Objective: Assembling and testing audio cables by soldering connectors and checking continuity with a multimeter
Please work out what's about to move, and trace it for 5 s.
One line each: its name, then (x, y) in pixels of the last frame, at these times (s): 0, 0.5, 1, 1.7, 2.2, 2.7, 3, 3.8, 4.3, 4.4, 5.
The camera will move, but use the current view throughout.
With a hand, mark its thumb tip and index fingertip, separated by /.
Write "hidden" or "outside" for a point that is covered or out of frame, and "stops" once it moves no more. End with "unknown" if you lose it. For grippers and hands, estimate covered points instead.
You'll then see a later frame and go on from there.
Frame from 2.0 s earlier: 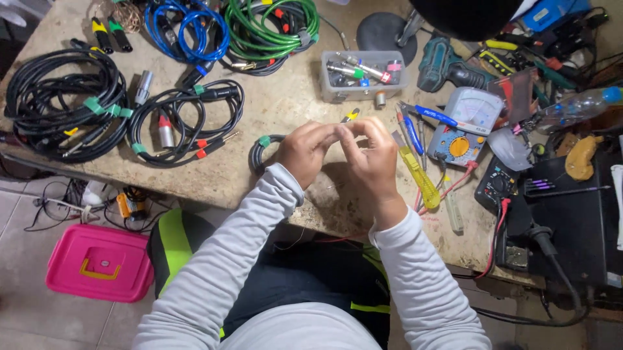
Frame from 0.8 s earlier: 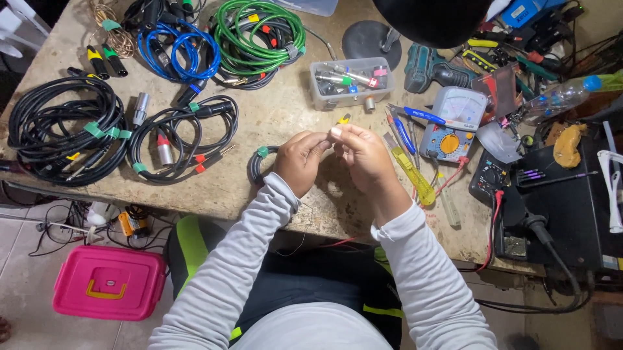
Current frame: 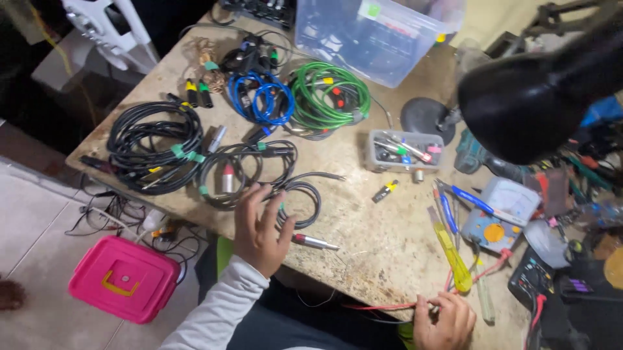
short coiled black cable with silver jack plug and bare end: (300, 204) (300, 204) (300, 204) (300, 204) (296, 204) (304, 209) (327, 224) (343, 232) stops
yellow utility knife: (453, 256) (453, 256) (453, 256) (453, 256) (453, 256) (453, 256) (453, 256) (453, 251) (466, 247) (469, 250) (453, 237)
left hand: (295, 211)/(286, 192) (287, 218)/(286, 214) (293, 220)/(292, 217) (263, 219)/(264, 215) (266, 216)/(264, 206) (268, 214)/(268, 209) (278, 214)/(276, 213) (286, 216)/(280, 212) (284, 217)/(279, 215) (284, 217)/(279, 215) (378, 183)/(386, 162)
right hand: (425, 295)/(432, 301) (424, 293)/(433, 292) (424, 294)/(427, 293) (382, 197)/(381, 187) (289, 244)/(297, 215) (303, 234)/(301, 226) (337, 246)/(334, 240) (461, 275)/(473, 268) (470, 266)/(472, 256) (468, 260)/(467, 262) (458, 254)/(451, 257)

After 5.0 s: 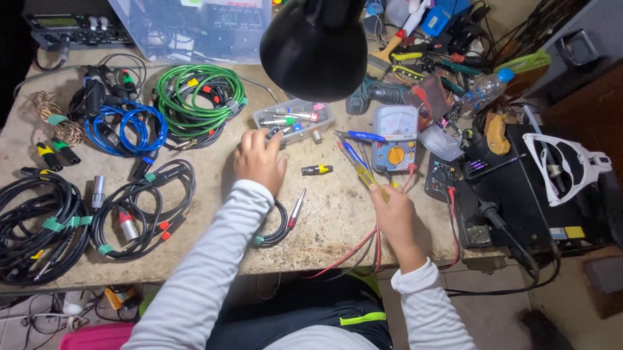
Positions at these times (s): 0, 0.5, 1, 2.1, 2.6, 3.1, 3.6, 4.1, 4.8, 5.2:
yellow utility knife: (365, 177) (339, 158) (326, 140) (332, 164) stops
small clear plastic box of connectors: (294, 121) (265, 138) (275, 144) stops
red multimeter probe: (349, 157) (349, 157) (349, 157) (349, 157) (349, 157) (355, 205) (361, 245) (342, 225) (331, 210) (331, 208)
black multimeter probe: (364, 160) (364, 160) (364, 160) (364, 160) (364, 160) (362, 205) (370, 241) (353, 220) (339, 206) (340, 205)
pale tube with yellow tip: (409, 209) (409, 209) (409, 209) (421, 210) (435, 221) stops
left hand: (282, 160)/(277, 139) (238, 157)/(232, 154) (248, 162)/(242, 159) (298, 267)/(294, 260) (365, 311)/(362, 304) (356, 264)/(364, 268) (365, 287)/(369, 294) (246, 189)/(237, 183) (262, 172)/(263, 162) (274, 175)/(272, 172)
right hand: (372, 190)/(371, 194) (342, 176)/(355, 159) (326, 158)/(338, 146) (408, 211)/(415, 196) (399, 229)/(406, 218) (365, 292)/(365, 279) (356, 262)/(356, 236) (340, 233)/(337, 217) (325, 222)/(327, 209) (331, 219)/(329, 206)

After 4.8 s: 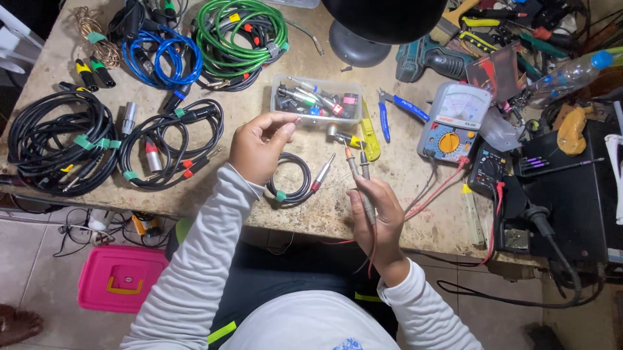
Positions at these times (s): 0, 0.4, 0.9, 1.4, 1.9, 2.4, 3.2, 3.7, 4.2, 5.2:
red multimeter probe: (358, 181) (358, 179) (344, 183) (323, 174) (320, 172) (314, 173) (318, 186) stops
black multimeter probe: (367, 179) (369, 178) (352, 181) (331, 175) (330, 172) (326, 175) (342, 154) (385, 175) (370, 195) (370, 202)
left hand: (293, 125)/(296, 114) (306, 129)/(305, 125) (313, 135)/(309, 129) (309, 134)/(310, 129) (305, 132)/(310, 133) (304, 136)/(307, 139) (302, 140)/(302, 141) (304, 142)/(306, 144) stops
right hand: (352, 191)/(357, 178) (358, 189)/(359, 175) (341, 192)/(342, 178) (320, 189)/(317, 176) (320, 185)/(317, 170) (315, 191)/(311, 178) (308, 141)/(323, 136) (370, 162)/(366, 143) (350, 183)/(353, 174) (347, 184)/(345, 179)

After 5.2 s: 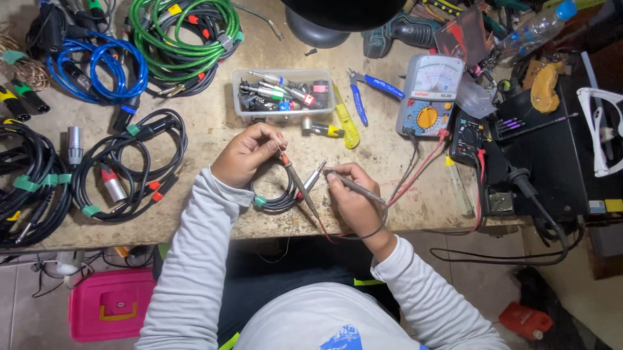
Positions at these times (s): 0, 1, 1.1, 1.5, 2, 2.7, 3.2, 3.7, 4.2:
red multimeter probe: (298, 184) (299, 183) (299, 183) (293, 170) (300, 172) (298, 165) (303, 185) (302, 183) (301, 180)
black multimeter probe: (356, 188) (356, 191) (357, 188) (317, 190) (316, 188) (313, 180) (349, 178) (366, 178) (368, 180)
left hand: (280, 143)/(281, 144) (280, 144)/(280, 147) (279, 143)/(280, 144) (284, 140)/(288, 142) (287, 137)/(288, 126) (287, 137)/(289, 129) (282, 143)/(286, 143) stops
right hand: (331, 176)/(329, 171) (334, 178)/(329, 171) (339, 175)/(332, 165) (295, 175)/(294, 158) (296, 174)/(299, 161) (295, 164)/(297, 152) (334, 166)/(329, 153) (348, 167)/(346, 165) (352, 169)/(344, 158)

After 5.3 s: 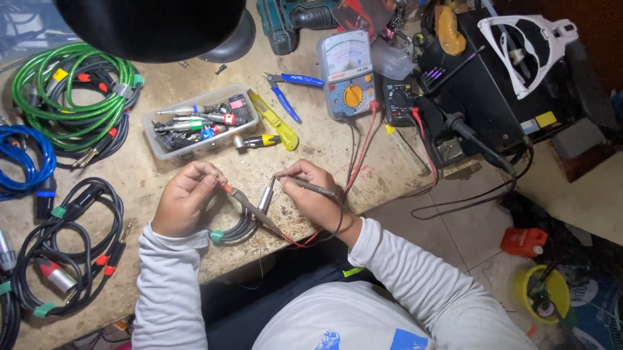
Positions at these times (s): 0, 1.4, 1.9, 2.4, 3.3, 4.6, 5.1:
short coiled black cable with silver jack plug and bare end: (233, 218) (226, 209) hidden hidden (180, 218) stops
black and yellow XLR connector: (262, 142) (262, 142) (262, 142) (262, 142) (262, 142) (250, 121) (249, 121)
red multimeter probe: (252, 210) (235, 163) hidden hidden hidden hidden hidden
coiled black cable with black XLR and green tie: (68, 258) (68, 258) (68, 258) (68, 258) (68, 258) (69, 268) (10, 289)
left hand: (215, 179)/(217, 177) (210, 159)/(219, 160) (201, 125)/(201, 118) (215, 129)/(214, 118) (174, 328)/(158, 328) (114, 292)/(94, 292) (28, 294)/(18, 293)

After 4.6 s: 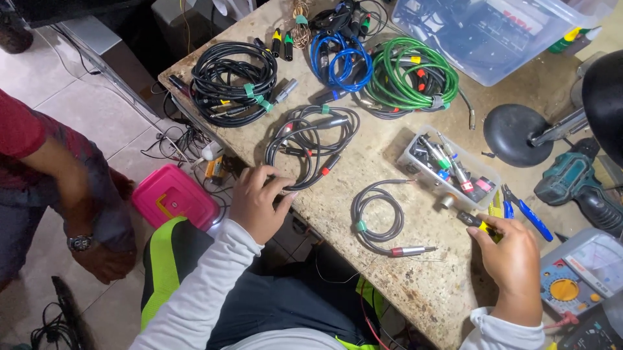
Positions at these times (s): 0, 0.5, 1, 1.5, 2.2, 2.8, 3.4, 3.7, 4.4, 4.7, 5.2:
coiled black cable with black XLR and green tie: (300, 156) (300, 142) (299, 108) (204, 203) (166, 209) (175, 230) (243, 228) (252, 226) (245, 246) (244, 267) (248, 276)
coiled black cable with silver and red XLR: (326, 133) (326, 133) (326, 133) (326, 133) (323, 130) (342, 150) stops
left hand: (292, 192)/(288, 179) (303, 155)/(298, 147) (303, 104)/(296, 76) (207, 207)/(178, 184) (161, 246)/(142, 211) (162, 247)/(154, 203) (205, 210)/(214, 181) (220, 228)/(222, 187) (222, 232)/(236, 217) (243, 254)/(250, 236) (235, 240)/(247, 238)
right hand: (470, 229)/(484, 217) (470, 228)/(481, 217) (464, 230)/(485, 211) (473, 223)/(491, 210) (331, 157)/(328, 143) (308, 221)/(308, 187) (275, 230)/(251, 229) (281, 236)/(262, 226) (268, 258)/(268, 223) (268, 256)/(268, 234) (251, 255)/(253, 234)

